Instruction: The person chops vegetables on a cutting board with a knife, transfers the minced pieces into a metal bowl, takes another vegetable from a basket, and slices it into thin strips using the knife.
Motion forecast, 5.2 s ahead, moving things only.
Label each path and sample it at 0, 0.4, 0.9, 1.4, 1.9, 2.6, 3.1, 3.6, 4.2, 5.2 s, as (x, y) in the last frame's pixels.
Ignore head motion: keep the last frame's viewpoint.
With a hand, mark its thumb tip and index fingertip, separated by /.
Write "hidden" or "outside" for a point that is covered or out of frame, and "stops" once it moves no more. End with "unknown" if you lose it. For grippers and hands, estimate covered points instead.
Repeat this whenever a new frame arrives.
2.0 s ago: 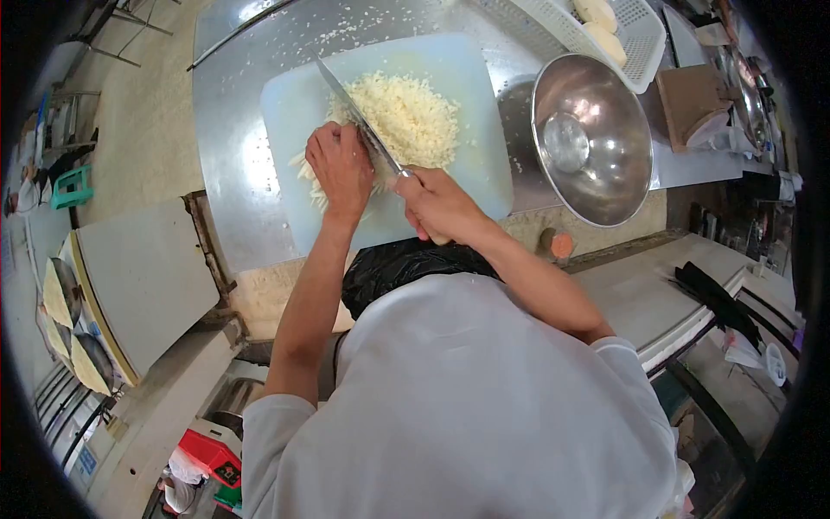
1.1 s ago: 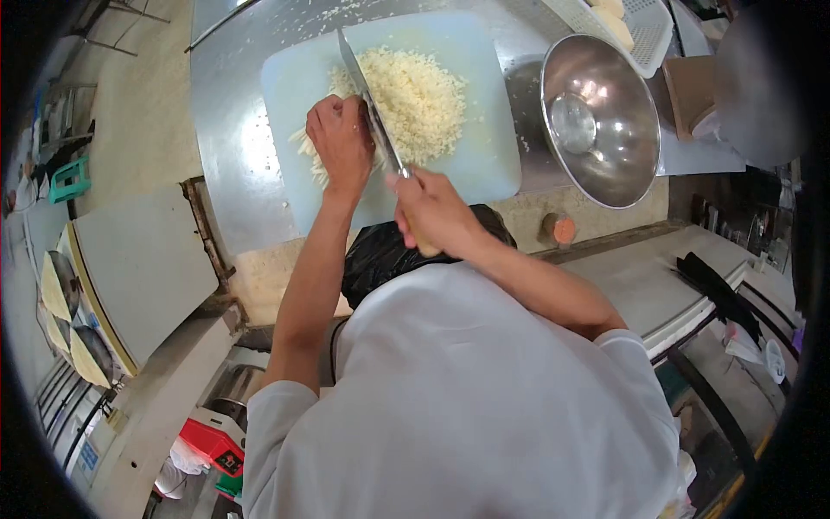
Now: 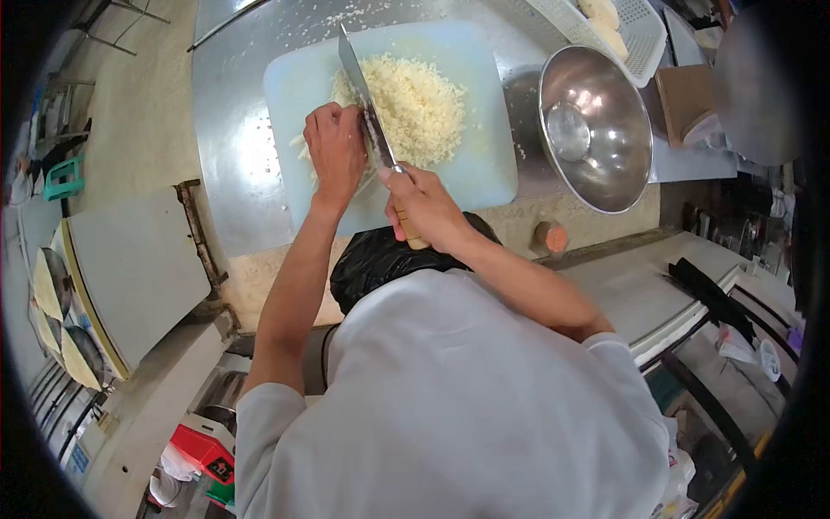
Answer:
kitchen knife with wooden handle: (377, 134) (375, 146) (376, 140) (372, 130) (392, 120) (405, 131) (382, 119) (381, 121) (382, 124) (368, 128)
bunch of pale vegetable strips: (326, 148) (326, 148) (326, 148) (326, 148) (326, 148) (356, 135) (369, 141) (373, 141) (382, 145) (370, 151)
left hand: (354, 128)/(356, 116) (354, 123)/(357, 111) (351, 127)/(355, 113) (349, 133)/(352, 119) (374, 183)/(371, 174) (349, 113)/(346, 97) (351, 116)/(354, 108) (350, 118)/(352, 112) (349, 120)/(351, 114) (344, 128)/(345, 122)
right hand: (381, 180)/(381, 194) (375, 186)/(374, 202) (377, 179)/(382, 204) (370, 170)/(368, 191) (405, 155)/(411, 178) (426, 178)/(427, 163) (409, 160)/(407, 153) (405, 157)/(404, 158) (407, 162)/(406, 159) (393, 168)/(394, 175)

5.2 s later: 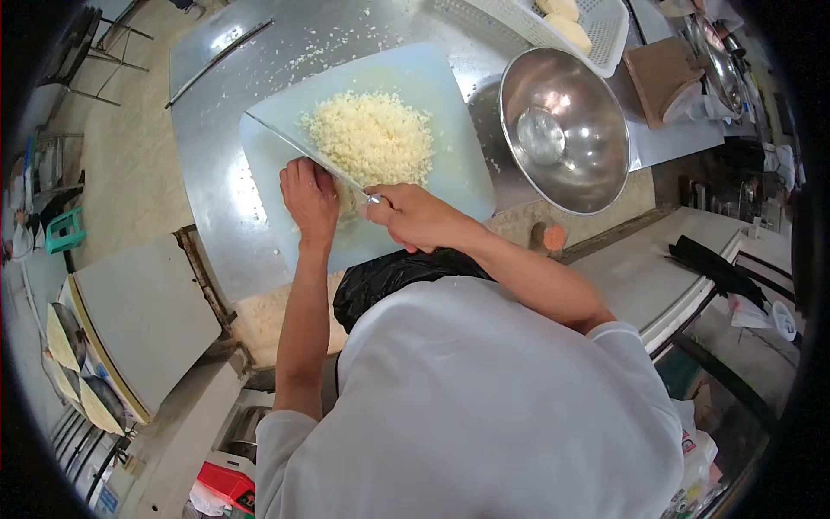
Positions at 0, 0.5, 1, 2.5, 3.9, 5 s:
bunch of pale vegetable strips: (337, 199) (331, 199) (326, 202) (326, 203) (315, 188) (311, 191)
left hand: (319, 171)/(318, 166) (317, 172)/(317, 167) (316, 173)/(316, 165) (330, 188)/(310, 166) (317, 166)/(311, 151) (313, 171)/(309, 156)
right hand: (364, 209)/(369, 212) (363, 217)/(377, 233) (358, 212)/(361, 214) (365, 213)/(371, 211) (358, 213)/(364, 209) (348, 216)/(347, 217)

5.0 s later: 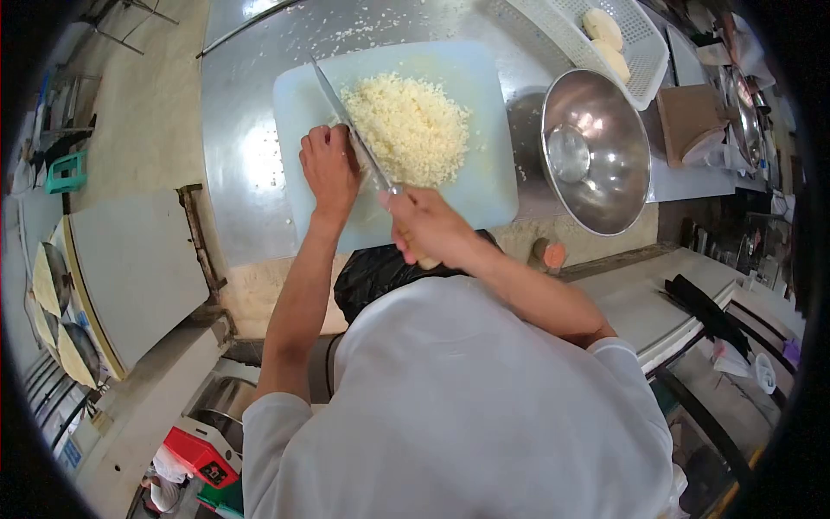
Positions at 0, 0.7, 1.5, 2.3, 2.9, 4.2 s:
left hand: (344, 145)/(344, 129) (325, 145)/(318, 130) (339, 144)/(338, 136) (336, 146)/(334, 140) (336, 155)/(334, 147) (360, 186)/(332, 145)
right hand: (381, 194)/(375, 197) (388, 196)/(390, 188) (391, 184)/(394, 178) (378, 187)/(387, 197) (376, 196)/(393, 216) (389, 193)/(393, 201)

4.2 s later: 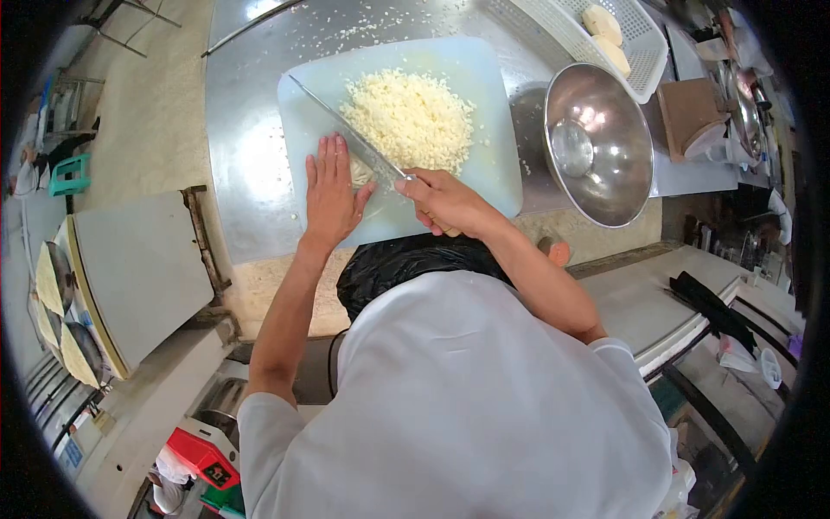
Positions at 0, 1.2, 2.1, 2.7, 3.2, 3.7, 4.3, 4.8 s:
kitchen knife with wooden handle: (375, 153) (381, 154) (384, 161) (369, 156) (362, 161) (356, 166) (354, 175) (346, 179)
bunch of pale vegetable strips: (354, 170) (357, 162) (357, 168) (357, 170) (353, 174) (351, 181) (349, 188) (345, 193)
left hand: (365, 181)/(338, 139) (342, 144)/(338, 137) (342, 151)/(343, 137) (344, 155)/(343, 145) (341, 161)/(338, 151) (336, 168)/(336, 162) (335, 179)/(334, 173) (334, 187)/(333, 182)
right hand: (395, 184)/(399, 194) (403, 179)/(423, 200) (408, 196)/(411, 203) (385, 187)/(401, 207) (383, 192)/(392, 203) (382, 198)/(388, 200) (378, 208)/(384, 215) (372, 211)/(379, 219)

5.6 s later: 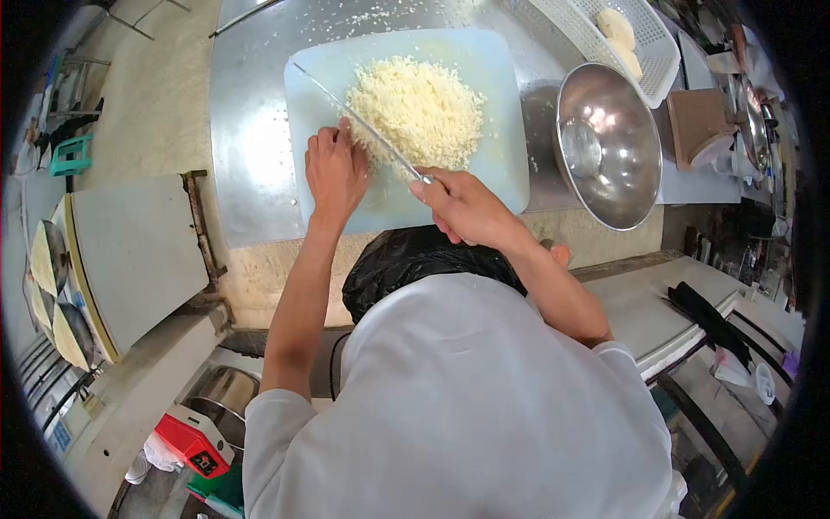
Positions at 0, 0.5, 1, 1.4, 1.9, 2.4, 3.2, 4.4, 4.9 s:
kitchen knife with wooden handle: (389, 148) (369, 148) (362, 148) (350, 155) (345, 158) (339, 165) (370, 137) (360, 162) (377, 143)
left hand: (351, 147)/(346, 125) (347, 147)/(346, 137) (344, 154)/(343, 146) (337, 163)/(336, 155) (337, 170)/(335, 161) (337, 184)/(337, 174) (339, 160)/(338, 152) (337, 162)/(335, 155) (340, 141)/(343, 130)
right hand: (410, 183)/(414, 179) (394, 182)/(397, 174) (390, 185)/(394, 191) (376, 190)/(382, 189) (375, 192)/(379, 189) (371, 198)/(377, 188) (390, 162)/(390, 161) (385, 197)/(389, 191) (398, 178)/(399, 171)

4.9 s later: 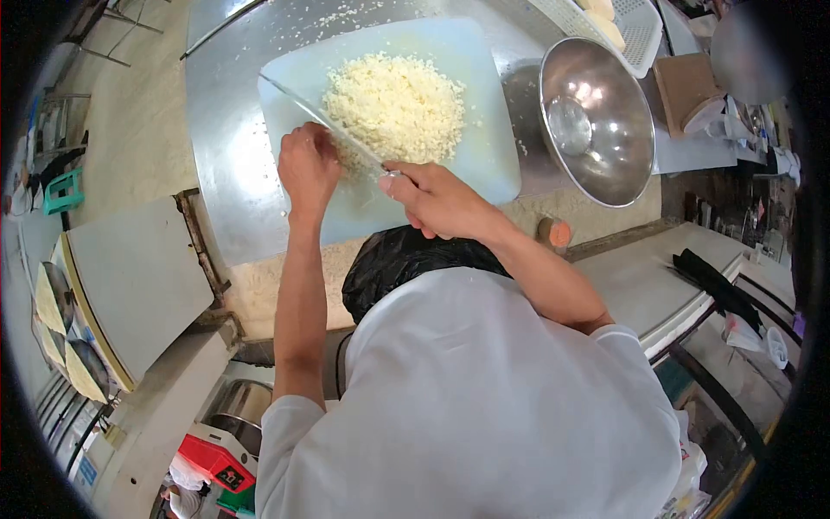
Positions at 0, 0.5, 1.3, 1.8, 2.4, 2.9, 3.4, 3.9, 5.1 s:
kitchen knife with wooden handle: (357, 147) (350, 162) (365, 152) (361, 166) (346, 180) (335, 188) (362, 148) (359, 150) (434, 127)
pile of minced pale vegetable: (393, 110) (393, 110) (393, 110) (393, 110) (393, 110) (393, 110) (393, 110) (393, 110) (410, 122)
left hand: (321, 147)/(322, 136) (314, 160)/(316, 145) (362, 204)/(360, 197) (316, 169)/(314, 156) (309, 175)/(310, 164) (282, 184)/(279, 176) (285, 178)/(282, 170) (286, 174)/(284, 168) (370, 108)/(371, 87)
right hand: (381, 181)/(383, 172) (377, 198)/(379, 188) (395, 183)/(391, 176) (389, 203)/(387, 192) (372, 212)/(369, 200) (361, 226)/(363, 214) (379, 189)/(392, 179) (373, 188)/(371, 194) (445, 161)/(449, 188)

